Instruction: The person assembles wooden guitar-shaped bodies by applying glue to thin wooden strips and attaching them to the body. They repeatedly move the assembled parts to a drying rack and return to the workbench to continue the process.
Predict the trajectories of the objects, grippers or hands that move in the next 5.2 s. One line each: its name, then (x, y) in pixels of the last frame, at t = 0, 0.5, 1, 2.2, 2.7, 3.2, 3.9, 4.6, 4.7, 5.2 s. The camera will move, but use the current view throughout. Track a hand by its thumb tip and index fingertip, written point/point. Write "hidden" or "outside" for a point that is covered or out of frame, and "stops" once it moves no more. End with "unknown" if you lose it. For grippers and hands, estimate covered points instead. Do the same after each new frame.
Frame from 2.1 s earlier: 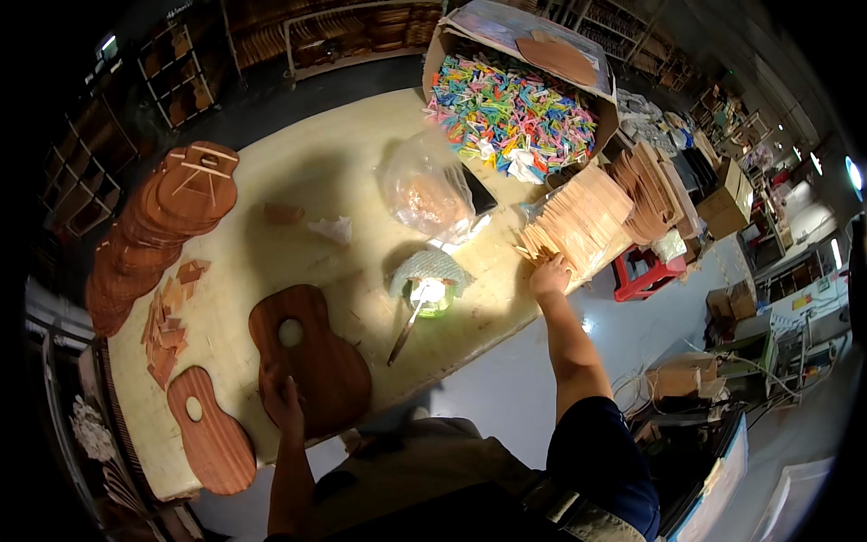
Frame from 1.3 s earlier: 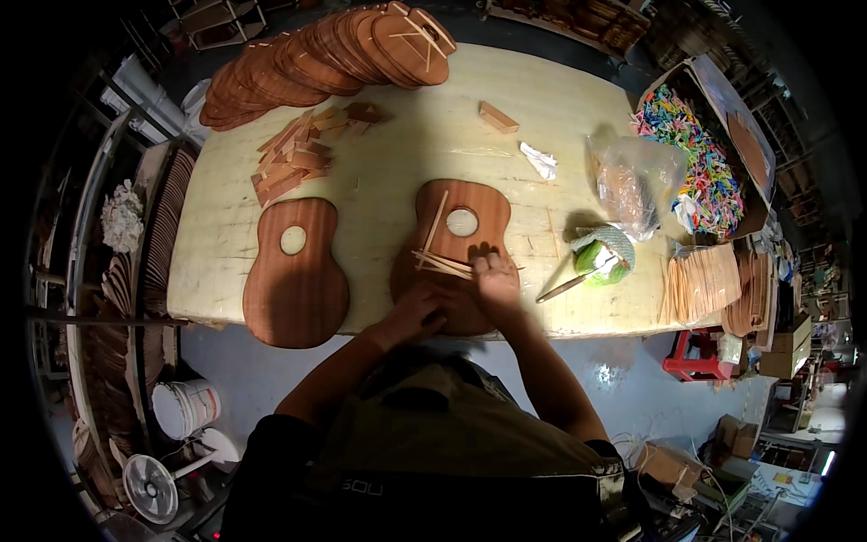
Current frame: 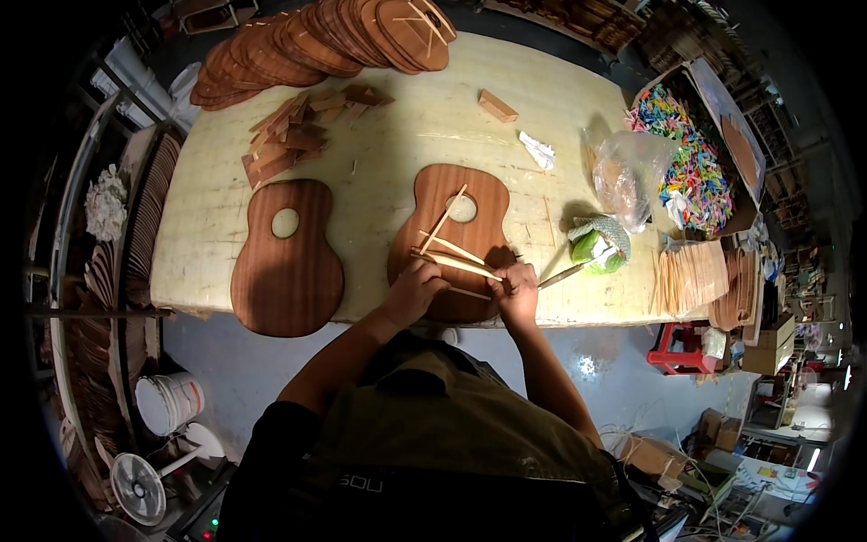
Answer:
bundle of pale wooden strips: (458, 263) (452, 260) (453, 257) (459, 285) (463, 287) (465, 285) (462, 287) (453, 262) (446, 254) (461, 257)
thin wooden stick: (452, 247) (452, 247) hidden (441, 250) (451, 238) (534, 219) stops
white glue brush: (593, 260) (593, 260) (593, 260) (593, 260) (593, 260) (593, 260) (586, 263) (591, 279) (604, 274) (609, 268)
left hand: (443, 288)/(445, 285) (441, 290)/(450, 284) (443, 286)/(446, 281) (440, 290)/(454, 281) (440, 289)/(453, 280) (442, 285)/(452, 276) (439, 286)/(446, 278) (432, 273)/(434, 265) (431, 266)/(433, 260) (450, 255)/(458, 255)
right hand: (494, 281)/(498, 278) (489, 279)/(487, 270) (487, 274)/(490, 272) (469, 251)/(466, 224) (475, 248)/(478, 243) (574, 275)/(596, 277) (571, 270)/(586, 271) (584, 297)/(585, 296) (604, 298)/(612, 291) (623, 290)/(618, 290)

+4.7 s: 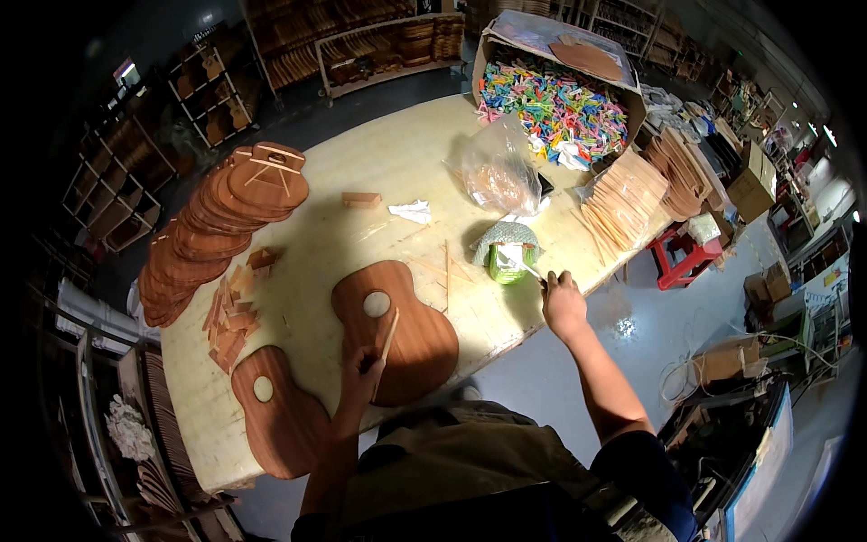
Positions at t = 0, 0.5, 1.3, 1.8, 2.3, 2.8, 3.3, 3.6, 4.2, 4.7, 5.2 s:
bundle of pale wooden strips: (387, 344) (397, 341) (405, 309) (417, 328) (409, 334) (388, 333) (363, 333) (365, 331) (364, 323) (365, 326) (371, 359)
white glue brush: (530, 270) (522, 266) (425, 362) (439, 320) (509, 271) stops
left hand: (382, 361)/(381, 355) (386, 345)/(396, 340) (397, 313)/(414, 313) (407, 328)/(426, 326) (400, 335)/(417, 325) (386, 341)/(391, 326) (376, 340)/(369, 331) (372, 334)/(367, 329) (370, 326)/(357, 320) (367, 327)/(355, 315) (376, 358)/(366, 349)
right hand: (546, 289)/(551, 277) (550, 273)/(547, 276) (467, 365)/(456, 352) (469, 329)/(465, 317) (502, 292)/(510, 287) (412, 339)/(411, 338) (392, 335)/(390, 331) (400, 285)/(396, 282) (421, 293)/(417, 269) (401, 304)/(402, 288) (412, 313)/(406, 312)

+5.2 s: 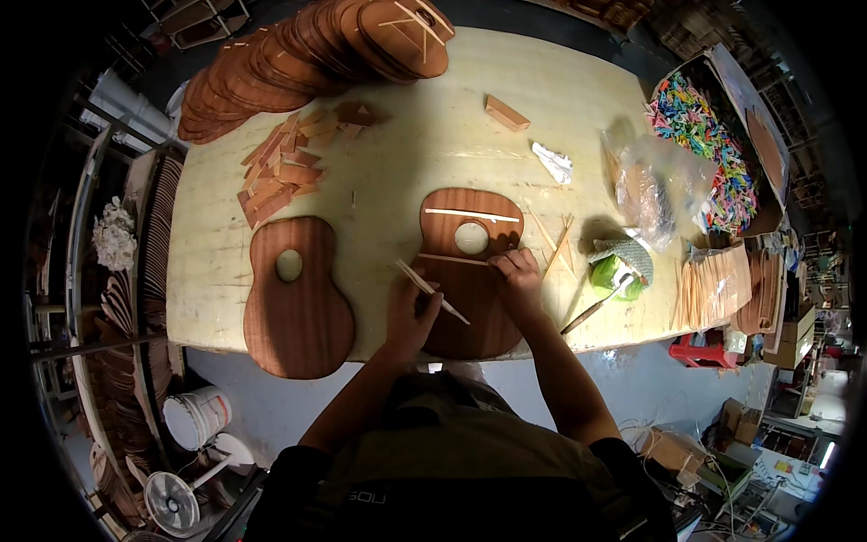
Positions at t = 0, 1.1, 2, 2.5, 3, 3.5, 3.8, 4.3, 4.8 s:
bundle of pale wooden strips: (432, 293) (386, 281) hidden hidden hidden hidden hidden hidden hidden
pale wooden brace strip: hidden hidden (268, 279) (256, 293) (278, 286) (289, 289) stops
left hand: (438, 295)/(431, 279) (407, 298)/(402, 295) (280, 278)/(275, 278) (272, 296)/(275, 297) (281, 315)/(271, 291) (278, 315)/(266, 291) (276, 315)/(265, 290) (312, 322)/(310, 315) (335, 314)/(329, 309)
right hand: (499, 267)/(494, 263) (417, 307)/(418, 300) (338, 262)/(345, 232) (283, 308)/(285, 307) (324, 291)/(315, 280) (344, 305)/(347, 278) (339, 303)/(344, 279) (451, 190)/(454, 182) (373, 119)/(392, 113)

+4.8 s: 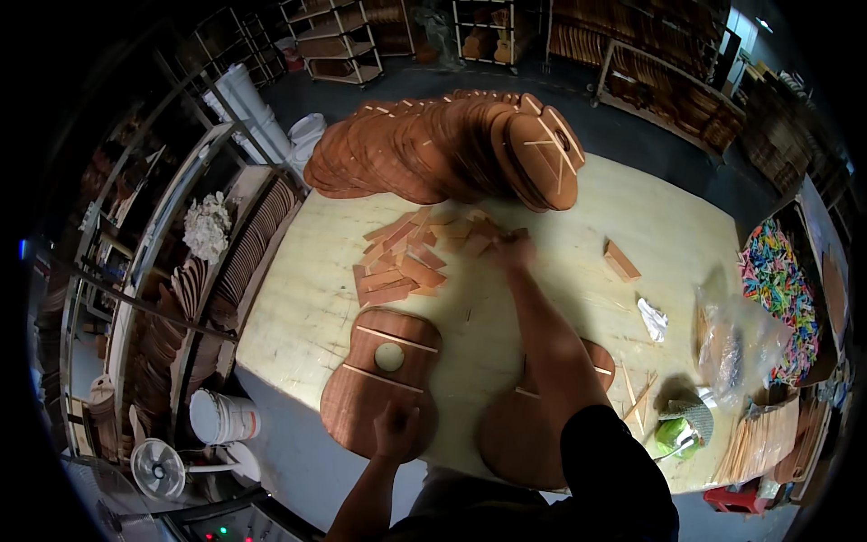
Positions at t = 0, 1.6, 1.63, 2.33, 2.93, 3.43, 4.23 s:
white glue brush: (679, 446) (679, 446) (679, 446) (666, 441) (582, 496) (588, 453) (582, 405)
flat brown wooden plate: hidden (572, 452) (572, 452) (563, 474) (575, 454) (543, 463) (543, 422)
left hand: (414, 411)/(410, 404) (572, 467)/(580, 444) (572, 468)/(579, 446) (556, 463)/(577, 465) (562, 456)/(582, 459) (534, 474)/(539, 455) (511, 457)/(516, 440)
right hand: (496, 236)/(513, 234) (583, 494)/(585, 488) (583, 496)/(586, 489) (652, 447)/(645, 442) (600, 502)/(609, 490) (560, 477)/(564, 470) (565, 430)/(569, 426)

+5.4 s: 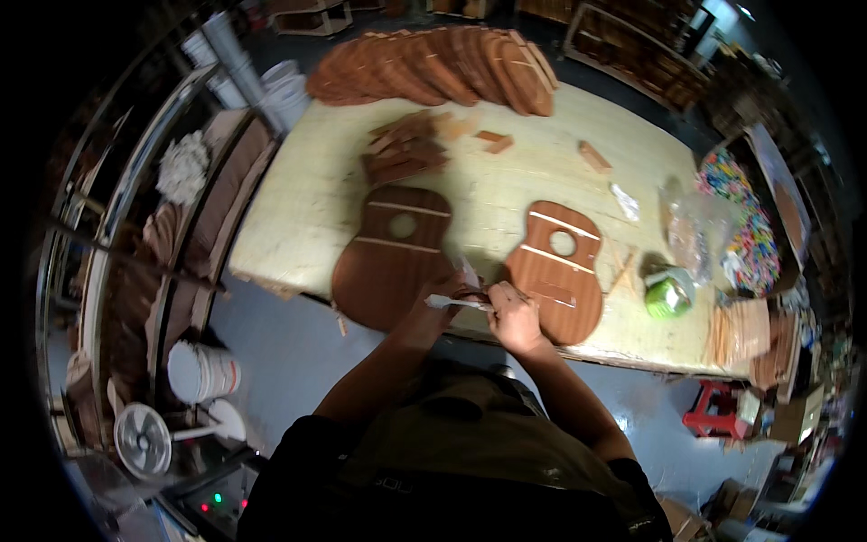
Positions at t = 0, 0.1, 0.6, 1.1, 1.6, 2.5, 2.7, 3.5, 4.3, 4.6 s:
white glue brush: (458, 302) (440, 306) (419, 249) (421, 249) (567, 241) (666, 313) (663, 304) stops
flat brown wooden plate: (467, 274) (447, 275) (403, 282) (403, 281) (399, 277) (391, 268) (391, 268) (406, 270) (399, 269) (396, 269)
left hand: (461, 272)/(475, 277) (440, 278)/(454, 282) (389, 302)/(388, 277) (398, 305)/(398, 283) (392, 300)/(392, 281) (381, 288)/(381, 271) (379, 300)/(373, 283) (389, 280)/(392, 263) (408, 304)/(404, 278) (403, 304)/(401, 279)
right hand: (491, 309)/(490, 295) (474, 305)/(471, 294) (421, 285)/(425, 289) (415, 277)/(426, 284) (561, 267)/(553, 274) (649, 324)/(651, 319) (566, 303)/(563, 298) (429, 274)/(432, 267) (422, 270)/(428, 266) (419, 271)/(423, 269)

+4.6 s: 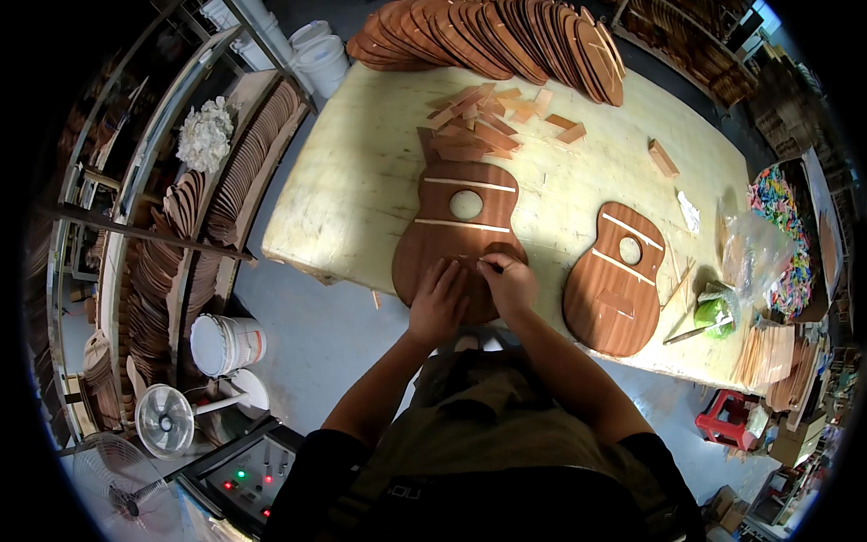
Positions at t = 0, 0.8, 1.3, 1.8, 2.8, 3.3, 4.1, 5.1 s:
flat brown wooden plate: (462, 264) (474, 266) (482, 268) stops
left hand: (463, 299)/(463, 272) (461, 261)/(451, 244) (552, 326)/(560, 313) (555, 325)/(562, 315) (559, 321)/(566, 308) (557, 318)/(564, 306) (557, 320)/(564, 305) (580, 342)/(591, 335)
right hand: (482, 264)/(485, 261) (760, 280)/(761, 276) (723, 245)/(722, 240) (734, 242)/(732, 242) (720, 241)/(719, 241) (718, 237)/(718, 233) (722, 242)/(720, 243) (640, 307)/(634, 306)

